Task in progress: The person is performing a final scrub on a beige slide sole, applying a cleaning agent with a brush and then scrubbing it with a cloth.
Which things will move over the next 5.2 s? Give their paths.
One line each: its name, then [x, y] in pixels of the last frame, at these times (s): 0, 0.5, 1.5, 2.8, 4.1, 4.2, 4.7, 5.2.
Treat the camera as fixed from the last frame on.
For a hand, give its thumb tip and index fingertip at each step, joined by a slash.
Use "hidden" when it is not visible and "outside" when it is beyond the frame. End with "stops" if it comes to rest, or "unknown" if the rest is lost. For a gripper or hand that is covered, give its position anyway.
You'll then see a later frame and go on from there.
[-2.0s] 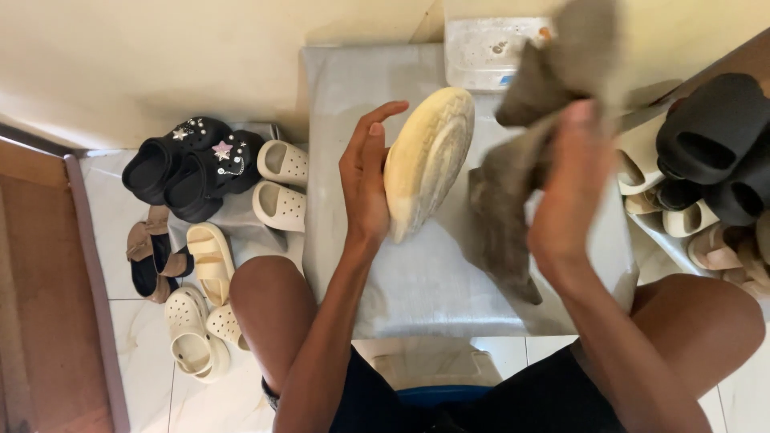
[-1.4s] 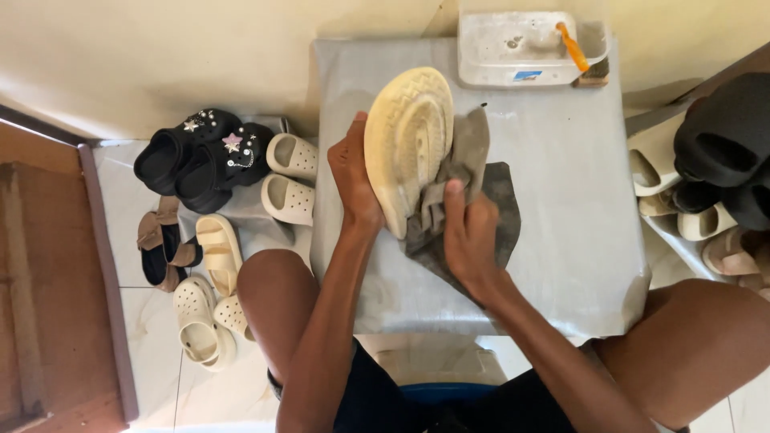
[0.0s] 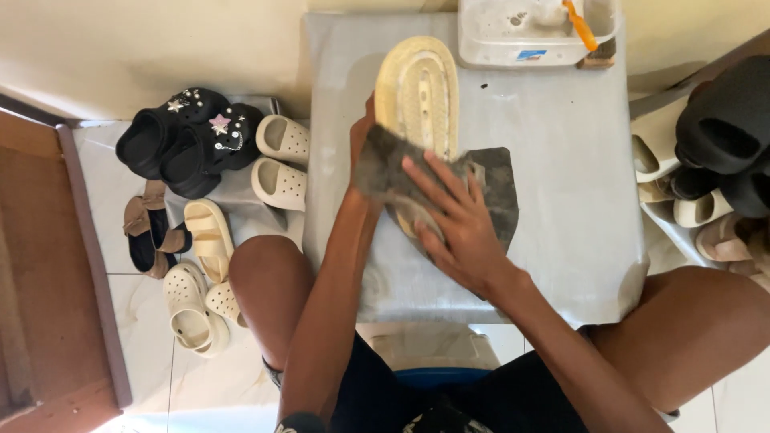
beige slide sandal: [417, 126] [411, 133] [405, 135] [424, 144] [426, 154] [425, 153] [423, 154] [419, 151]
gray-brown cloth: [445, 192] [469, 215] [464, 213] [486, 214] [473, 207] [475, 202] [469, 201] [464, 204]
left hand: [366, 95]/[390, 119] [370, 104]/[394, 120] [378, 105]/[383, 130] [378, 106]/[408, 118] [390, 106]/[378, 161] [390, 105]/[380, 163] [386, 105]/[405, 155] [380, 104]/[413, 146]
right hand: [416, 219]/[393, 197] [432, 271]/[425, 252] [465, 108]/[462, 114] [511, 165]/[503, 156] [486, 126]/[479, 103] [497, 123]/[477, 103] [517, 115]/[461, 122] [482, 132]/[447, 132]

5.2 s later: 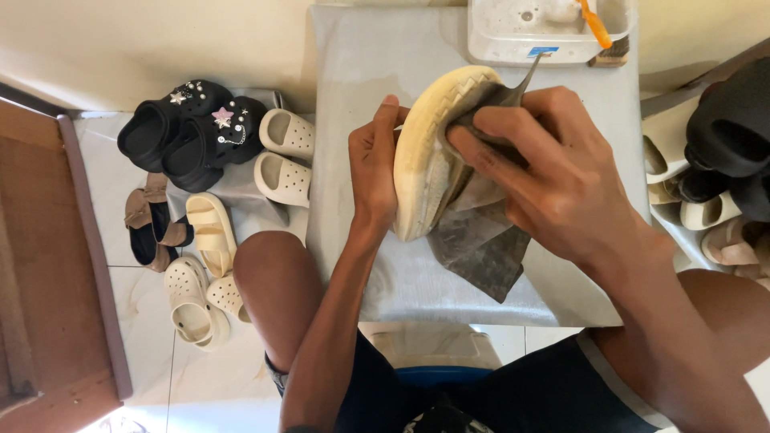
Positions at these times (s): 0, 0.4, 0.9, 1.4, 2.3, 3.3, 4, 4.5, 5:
beige slide sandal: [431, 149] [429, 140] [432, 134] [418, 132] [421, 134] [427, 138] [432, 140] [424, 144] [432, 141]
gray-brown cloth: [479, 204] [469, 218] [481, 213] [488, 218] [486, 233] [507, 195] [509, 194] [477, 191] [501, 199]
left hand: [393, 100]/[425, 143] [383, 94]/[383, 148] [382, 89]/[375, 146] [374, 90]/[401, 123] [379, 93]/[407, 115] [395, 93]/[407, 121] [387, 90]/[389, 133] [385, 94]/[392, 142] [385, 91]/[381, 147]
right hand: [499, 130]/[463, 131] [450, 171]/[437, 165] [450, 212]/[423, 204] [430, 215]/[420, 208] [495, 196]/[471, 197] [561, 137]/[535, 132] [528, 150]/[552, 105] [443, 121]/[478, 76] [522, 134]/[558, 94]

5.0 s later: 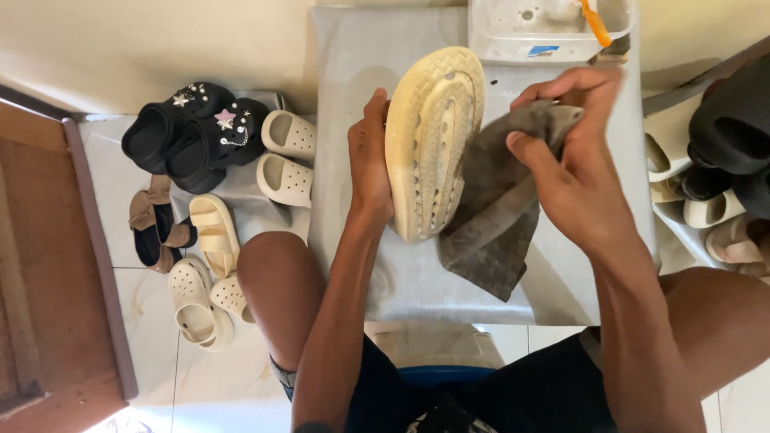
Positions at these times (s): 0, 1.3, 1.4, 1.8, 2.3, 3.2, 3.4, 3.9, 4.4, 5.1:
beige slide sandal: [431, 142] [434, 144] [434, 145] [433, 144] [422, 137] [411, 136] [412, 136] [411, 133] [407, 136] [414, 140]
gray-brown cloth: [499, 198] [508, 200] [510, 198] [496, 202] [469, 220] [505, 226] [501, 228] [507, 228] [503, 231] [487, 248]
left hand: [384, 93]/[380, 148] [384, 94]/[388, 145] [386, 94]/[390, 147] [387, 96]/[385, 150] [375, 94]/[374, 135] [367, 97]/[393, 119] [365, 96]/[393, 118] [368, 94]/[364, 136] [361, 100]/[364, 140] [370, 102]/[371, 137]
right hand: [520, 134]/[556, 94] [485, 110]/[498, 98] [483, 106]/[506, 74] [482, 108]/[479, 96] [461, 164]/[460, 146] [440, 210]/[439, 201] [441, 216]/[439, 206] [440, 232]/[441, 217] [436, 237]/[436, 226] [481, 249]/[487, 202]

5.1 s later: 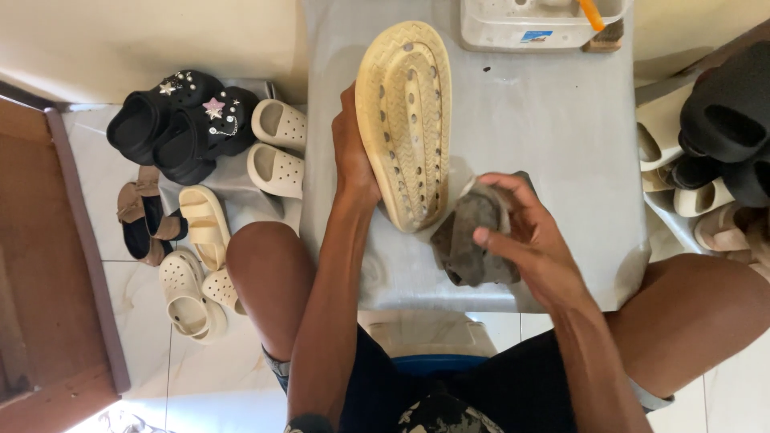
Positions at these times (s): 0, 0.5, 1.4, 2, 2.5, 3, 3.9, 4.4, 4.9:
gray-brown cloth: [479, 235] [481, 229] [531, 251] [520, 231] [520, 241] [448, 184] [427, 223] [439, 202] [457, 241]
left hand: [361, 84]/[362, 121] [361, 85]/[363, 126] [362, 81]/[372, 116] [369, 84]/[360, 125] [367, 85]/[360, 123] [379, 81]/[373, 119] [363, 84]/[375, 119] [370, 90]/[375, 120] [370, 86]/[394, 95]
right hand: [473, 235]/[479, 187] [493, 226]/[485, 178] [539, 219]/[495, 176] [567, 230]/[549, 120] [512, 175]/[464, 160] [429, 134]/[429, 52] [433, 186]/[424, 134] [441, 140]/[430, 81] [440, 241]/[425, 205]

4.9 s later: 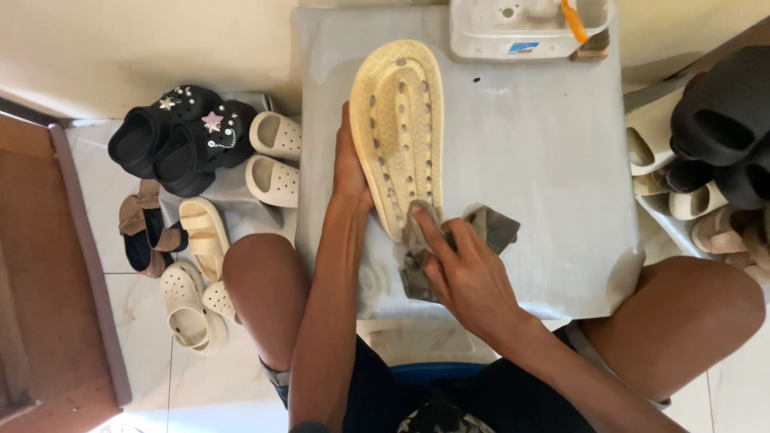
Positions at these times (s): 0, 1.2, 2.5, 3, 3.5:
gray-brown cloth: [448, 250] [436, 259] [431, 271] [434, 272] [427, 260]
left hand: [360, 100]/[384, 108] [357, 103]/[385, 113] [355, 105]/[380, 117] [355, 105]/[358, 141] [353, 105]/[357, 142]
right hand: [431, 251]/[416, 216] [432, 233]/[401, 196] [410, 248]/[413, 249] [420, 252]/[421, 232] [418, 222]/[414, 204]

